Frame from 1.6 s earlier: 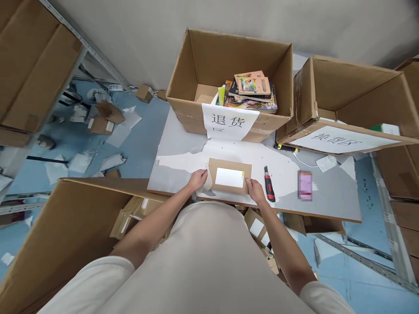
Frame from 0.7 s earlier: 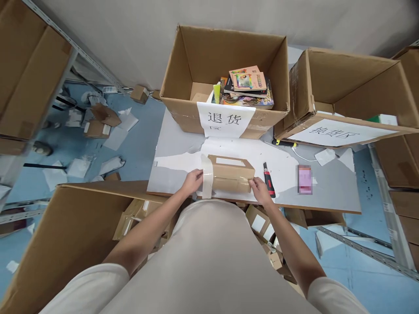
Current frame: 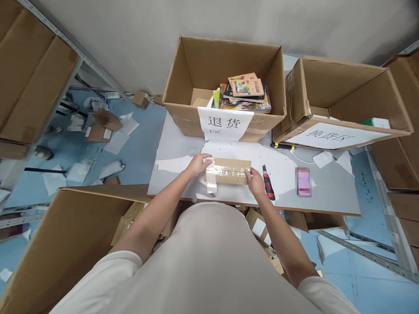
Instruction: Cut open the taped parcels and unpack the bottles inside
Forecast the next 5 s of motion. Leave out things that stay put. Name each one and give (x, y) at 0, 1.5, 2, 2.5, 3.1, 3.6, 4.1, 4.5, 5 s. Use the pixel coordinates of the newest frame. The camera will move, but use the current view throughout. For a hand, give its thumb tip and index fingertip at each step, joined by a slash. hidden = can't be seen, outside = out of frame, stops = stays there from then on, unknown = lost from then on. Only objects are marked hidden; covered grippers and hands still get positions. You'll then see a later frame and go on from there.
translucent strip of tape: (211, 179) (302, 264) (282, 291) hidden hidden hidden hidden hidden hidden
red and black utility knife: (268, 184) (268, 184) (268, 184) (268, 184) (268, 184) (265, 177) (246, 172) (222, 175) (227, 176)
left hand: (212, 162)/(211, 157) (308, 254)/(301, 249) (310, 248)/(304, 246) (213, 162)/(209, 158) (212, 182)/(208, 178) (213, 186)/(208, 179) (212, 188)/(219, 185) stops
right hand: (247, 171)/(248, 169) (304, 286)/(300, 283) (306, 305)/(310, 303) (260, 190)/(263, 180) (244, 187)/(242, 179) (259, 186)/(266, 176) (251, 180)/(244, 164) (236, 179)/(219, 173) (240, 179)/(224, 174)

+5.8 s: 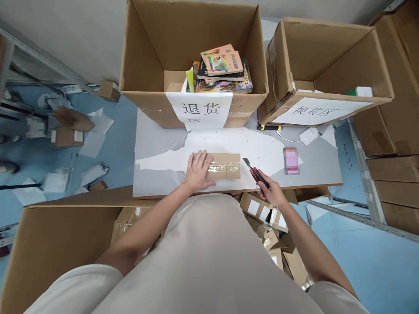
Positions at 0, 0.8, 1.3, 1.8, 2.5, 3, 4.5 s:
small taped cardboard parcel: (221, 166) (221, 167) (216, 151) (213, 158) stops
red and black utility knife: (257, 176) (254, 186) (252, 173) (232, 161) (244, 160) (247, 169) (242, 165)
left hand: (214, 183)/(213, 160) (215, 180)/(215, 154) (217, 166)/(199, 146) (204, 173)/(200, 159) (192, 159)/(190, 158) (209, 174)/(204, 145) unknown
right hand: (260, 183)/(259, 171) (256, 194)/(253, 182) (250, 179)/(248, 173) (230, 163)/(229, 161) (243, 162)/(242, 160) (247, 172)/(247, 165) (242, 168)/(240, 166)

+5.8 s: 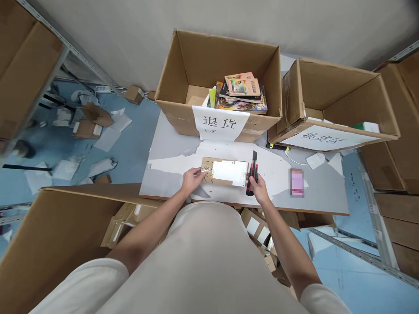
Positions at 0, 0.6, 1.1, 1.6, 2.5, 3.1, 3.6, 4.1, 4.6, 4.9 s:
red and black utility knife: (241, 179) (224, 165) (214, 164) (255, 172) (263, 187) (263, 197) (246, 173) (242, 177) (241, 191) (247, 167)
left hand: (206, 173)/(204, 170) (210, 181)/(216, 176) (207, 179)/(215, 175) (206, 179)/(215, 174) (221, 184)/(223, 156) (222, 181)/(222, 155) (218, 176)/(213, 162) (213, 174)/(211, 161) (209, 156)/(210, 152) (200, 175)/(195, 171)

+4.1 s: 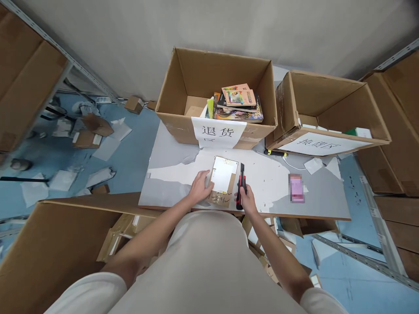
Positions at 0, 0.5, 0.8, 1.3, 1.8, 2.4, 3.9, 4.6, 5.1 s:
red and black utility knife: (241, 187) (240, 202) (243, 179) (250, 194) (251, 193) (255, 198) (241, 197) stops
left hand: (213, 182)/(211, 169) (209, 164)/(210, 160) (200, 183)/(195, 179) (216, 192)/(216, 164) (216, 191)/(215, 166) (216, 192)/(215, 166) (209, 193)/(214, 186) (200, 188)/(204, 174) (203, 183)/(208, 182)
right hand: (240, 187)/(239, 186) (242, 194)/(240, 193) (249, 175)/(247, 174) (248, 197)/(248, 188) (251, 202)/(249, 192) (262, 204)/(258, 194) (217, 162)/(222, 162) (228, 197)/(225, 200) (229, 187)/(225, 188)

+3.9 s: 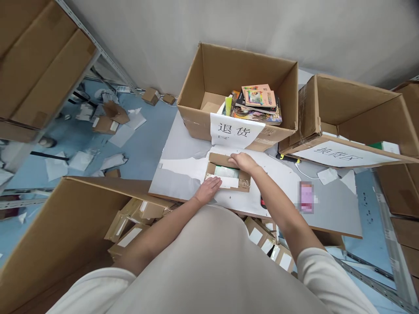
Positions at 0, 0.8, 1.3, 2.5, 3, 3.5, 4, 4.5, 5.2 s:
small taped cardboard parcel: (228, 174) (228, 178) (231, 181) (230, 177) (228, 175) (229, 163) stops
green and white bottle box: (227, 172) (227, 172) (227, 172) (235, 176) (219, 171) (254, 162) (229, 189) stops
left hand: (217, 189)/(222, 183) (209, 183)/(214, 171) (213, 178)/(218, 178) (207, 190)/(211, 160) (208, 189)/(211, 160) (213, 176)/(213, 147) (215, 181)/(218, 164) (225, 202)/(226, 176) (226, 205)/(232, 189)
right hand: (229, 160)/(233, 160) (236, 196)/(232, 198) (238, 186)/(233, 186) (211, 180)/(209, 169) (222, 181)/(220, 170) (262, 178)/(264, 165) (232, 199)/(230, 189) (230, 201)/(229, 186) (239, 193)/(230, 187)

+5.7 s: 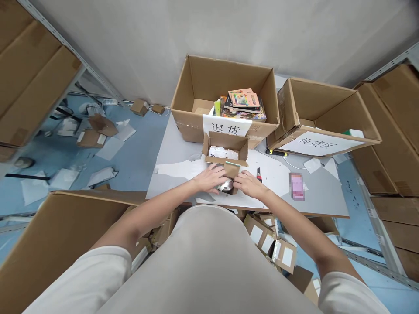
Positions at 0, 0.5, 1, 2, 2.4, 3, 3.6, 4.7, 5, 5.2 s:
green and white bottle box: (227, 183) (228, 185) (229, 185) (227, 187) (233, 192) (233, 192) (233, 192) (228, 179) (226, 181) (225, 183)
cream bottle with steel lid: (226, 186) (226, 186) (227, 187) (235, 154) (238, 156) (236, 163) (234, 163) (243, 180) (233, 182) (227, 184)
left hand: (220, 194)/(225, 184) (227, 199)/(228, 174) (228, 198)/(228, 175) (229, 192)/(217, 165) (234, 187)/(231, 174) (224, 180)/(234, 179) (218, 177)/(230, 177) (229, 199)/(225, 171) (228, 195)/(221, 171) (228, 196)/(220, 173)
right hand: (236, 185)/(233, 187) (243, 194)/(233, 185) (236, 189)/(227, 186) (255, 139)/(250, 126) (254, 129)/(247, 125) (249, 136)/(248, 132) (258, 134)/(248, 134) (254, 185)/(260, 178) (230, 188)/(233, 180) (224, 188)/(228, 184)

